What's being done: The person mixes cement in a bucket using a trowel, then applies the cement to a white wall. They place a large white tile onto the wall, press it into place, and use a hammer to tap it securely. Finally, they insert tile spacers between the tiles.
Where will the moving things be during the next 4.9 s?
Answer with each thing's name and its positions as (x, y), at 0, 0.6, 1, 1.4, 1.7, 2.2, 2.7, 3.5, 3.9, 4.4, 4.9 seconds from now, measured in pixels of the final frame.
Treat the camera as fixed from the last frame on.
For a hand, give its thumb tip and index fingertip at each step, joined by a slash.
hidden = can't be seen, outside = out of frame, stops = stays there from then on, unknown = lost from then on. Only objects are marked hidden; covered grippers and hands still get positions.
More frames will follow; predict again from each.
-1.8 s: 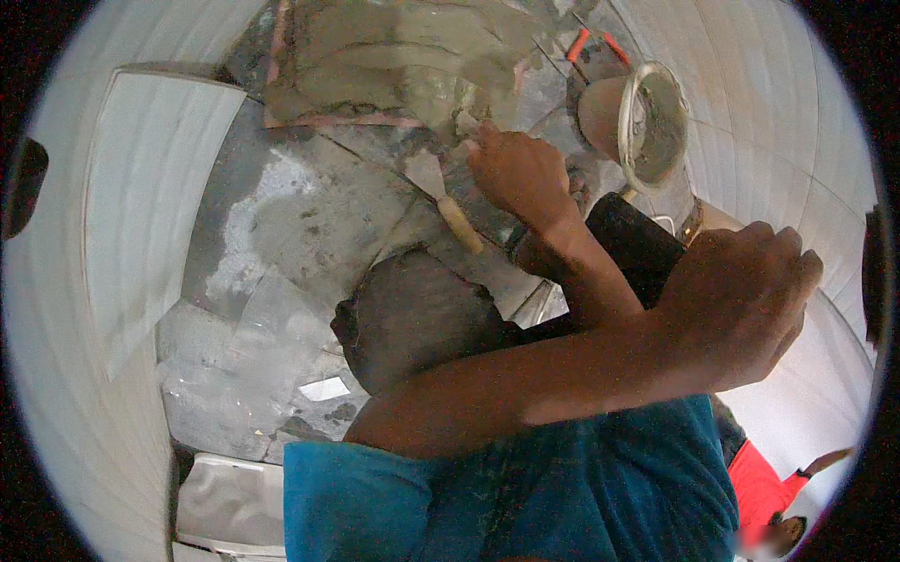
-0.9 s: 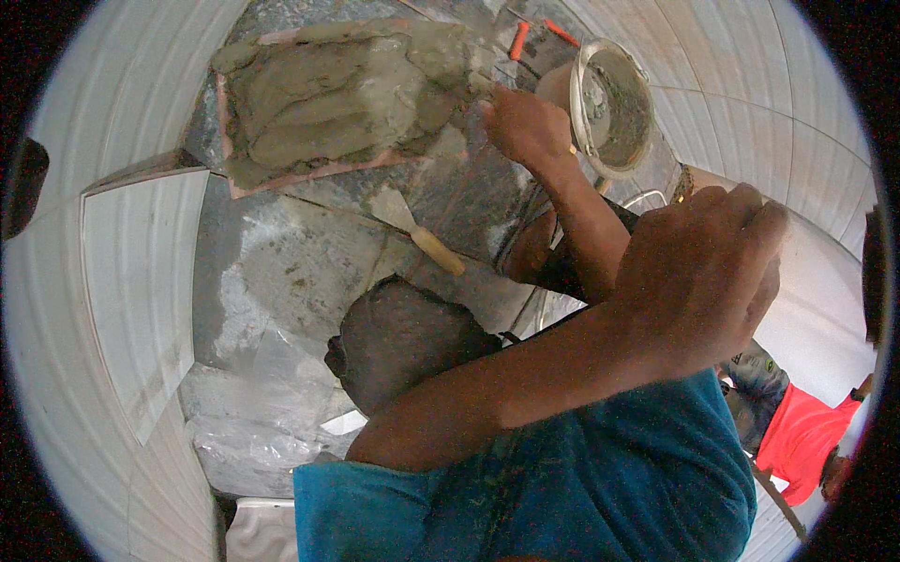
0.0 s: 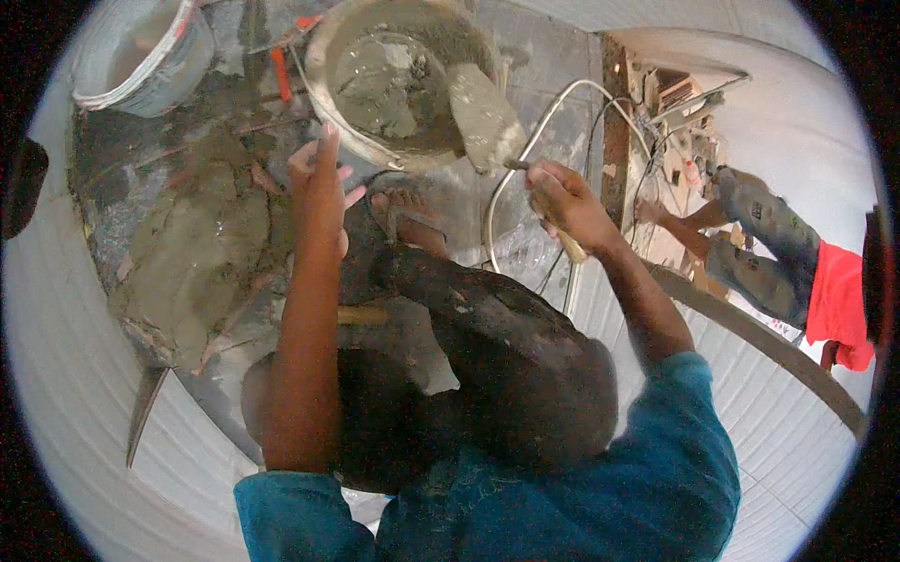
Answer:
large trowel with wooden handle: (512, 162) (532, 170) (531, 255) (568, 131) (519, 152) (489, 155) (322, 185) (325, 143) (518, 64) (463, 92) (488, 100)
cement bucket: (404, 81) (402, 92) (405, 92) (422, 106) (438, 102) (415, 85) (399, 82) stops
left hand: (334, 127)/(322, 138) (338, 117)/(335, 126) (350, 111)/(327, 96) (377, 113)/(345, 83) (401, 107)/(369, 73) (368, 94)/(343, 65) (69, 214)/(70, 187) (74, 237)/(66, 213) (227, 117)/(234, 104) (201, 116)/(207, 105) (152, 142)/(162, 123)
right hand: (535, 172)/(531, 190) (526, 218)/(528, 193) (532, 272)/(539, 257) (602, 150)/(591, 127) (551, 174)/(545, 151) (511, 183)/(516, 167) (359, 232)/(351, 201) (361, 177)/(346, 161) (542, 68)/(547, 37) (496, 78)/(510, 60) (535, 104)/(532, 99)

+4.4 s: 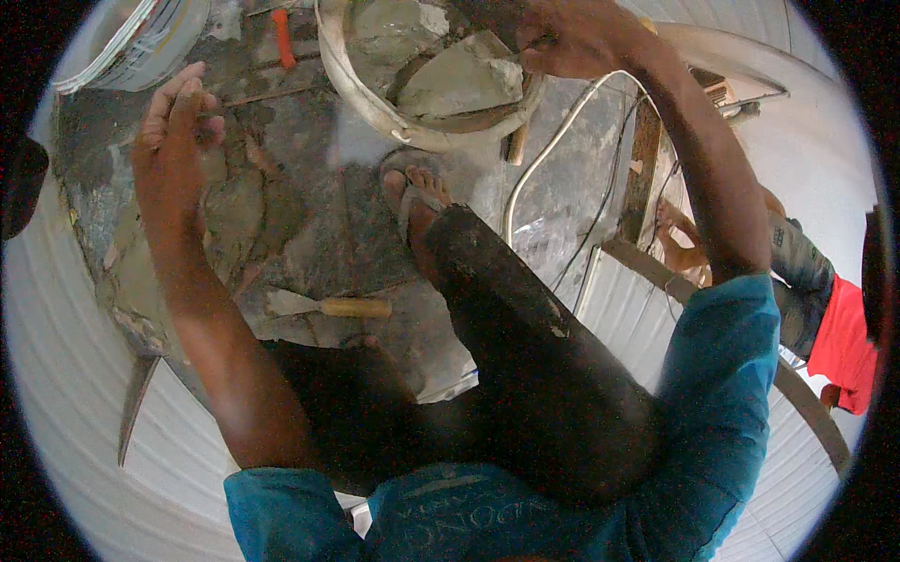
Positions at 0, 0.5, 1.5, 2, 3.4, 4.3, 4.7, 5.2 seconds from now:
large trowel with wooden handle: (503, 70) (538, 77) (389, 164) (476, 52) (159, 147) outside (500, 39) (448, 72)
left hand: (194, 85)/(204, 72) (133, 120)/(149, 96) (63, 192)/(70, 154) (105, 129)/(115, 108) (276, 442)/(230, 436) (157, 316)/(157, 279) (294, 146)/(304, 129) (332, 124)/(339, 109)
right hand: (544, 59)/(559, 41) (584, 93)/(578, 87) (413, 199)/(421, 173) (502, 66)/(524, 64) (131, 224)/(135, 187) outside (533, 50)/(556, 52) (483, 87)/(496, 87)

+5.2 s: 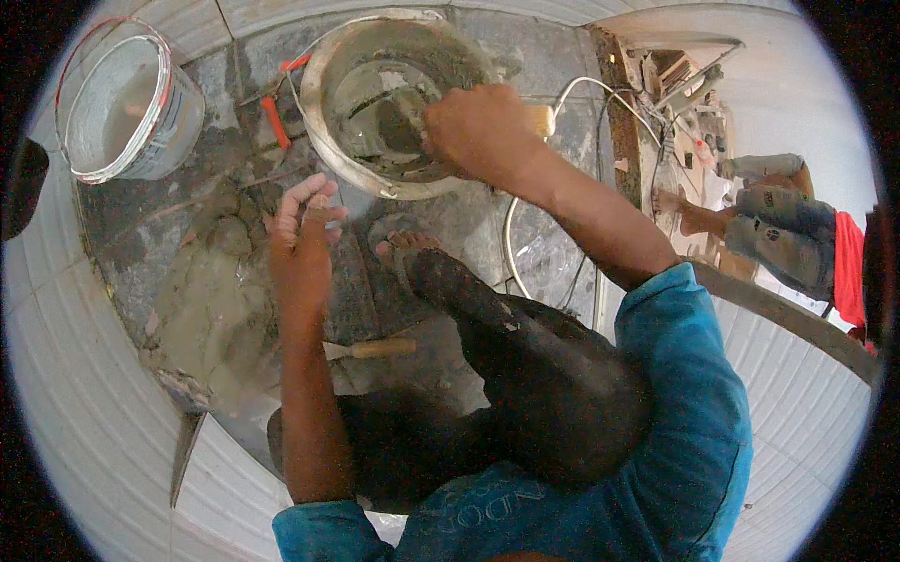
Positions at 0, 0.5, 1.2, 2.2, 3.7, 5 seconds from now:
large trowel with wooden handle: (419, 121) (448, 104) (251, 287) (509, 25) (462, 174) (462, 174)
large white tile with cement-coated back: (218, 302) (218, 302) (218, 302) (218, 302) (244, 303) hidden
left hand: (319, 194)/(323, 179) (208, 226)/(211, 205) (200, 470)/(176, 467) (124, 449)/(119, 426) (199, 385)/(203, 383) unknown
right hand: (440, 134)/(453, 131) (472, 109)/(475, 106) (270, 339)/(249, 330) (537, 118)/(546, 79) (317, 212)/(314, 206) unknown

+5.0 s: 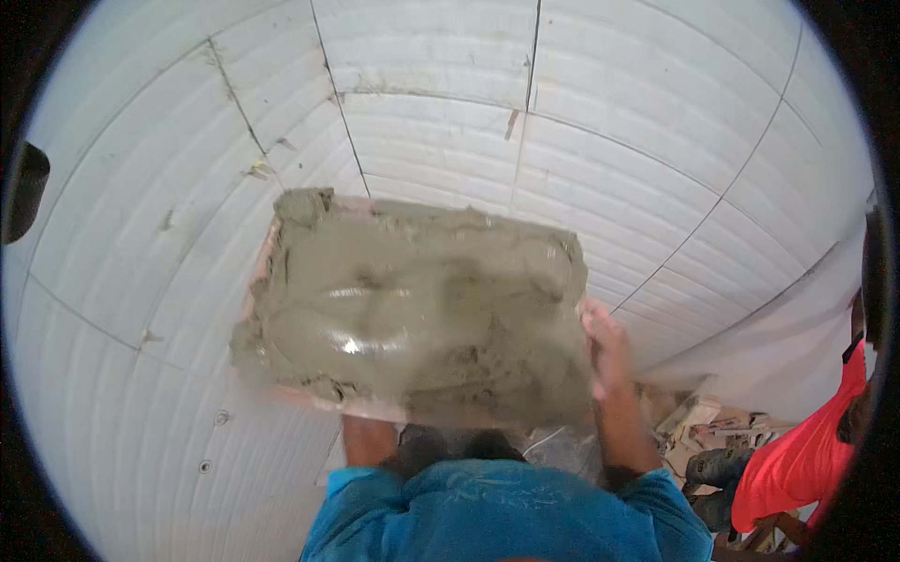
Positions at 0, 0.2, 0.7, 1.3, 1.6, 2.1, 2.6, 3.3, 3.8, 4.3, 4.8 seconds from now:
large white tile with cement-coated back: (419, 309) (406, 243) (394, 110) (408, 27) outside outside outside outside outside outside outside
left hand: (311, 309)/(331, 294) (311, 254)/(334, 235) (316, 97)/(346, 86) (281, 4)/outside outside outside outside outside outside outside outside
right hand: (582, 328)/(567, 309) (608, 251)/(580, 230) (575, 99)/(551, 97) (552, 32)/(579, 19) outside outside outside outside outside outside outside

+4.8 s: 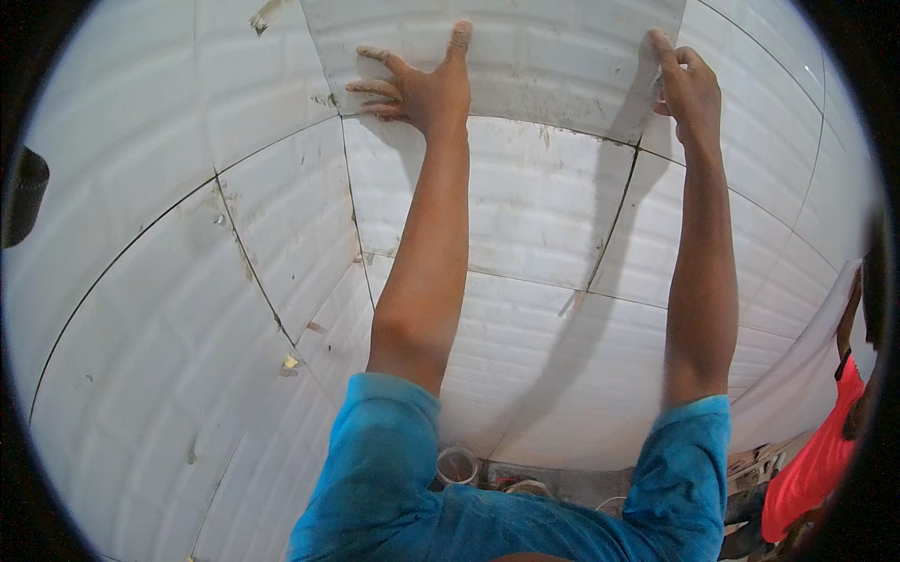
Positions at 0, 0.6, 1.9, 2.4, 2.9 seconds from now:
large white tile with cement-coated back: (499, 56) (507, 35) (508, 36) (508, 31) hidden
left hand: (469, 35)/(360, 56) (483, 40)/(368, 32) (497, 12)/outside (490, 5)/outside unknown
right hand: (648, 35)/(657, 67) (638, 36)/(659, 67) outside outside outside

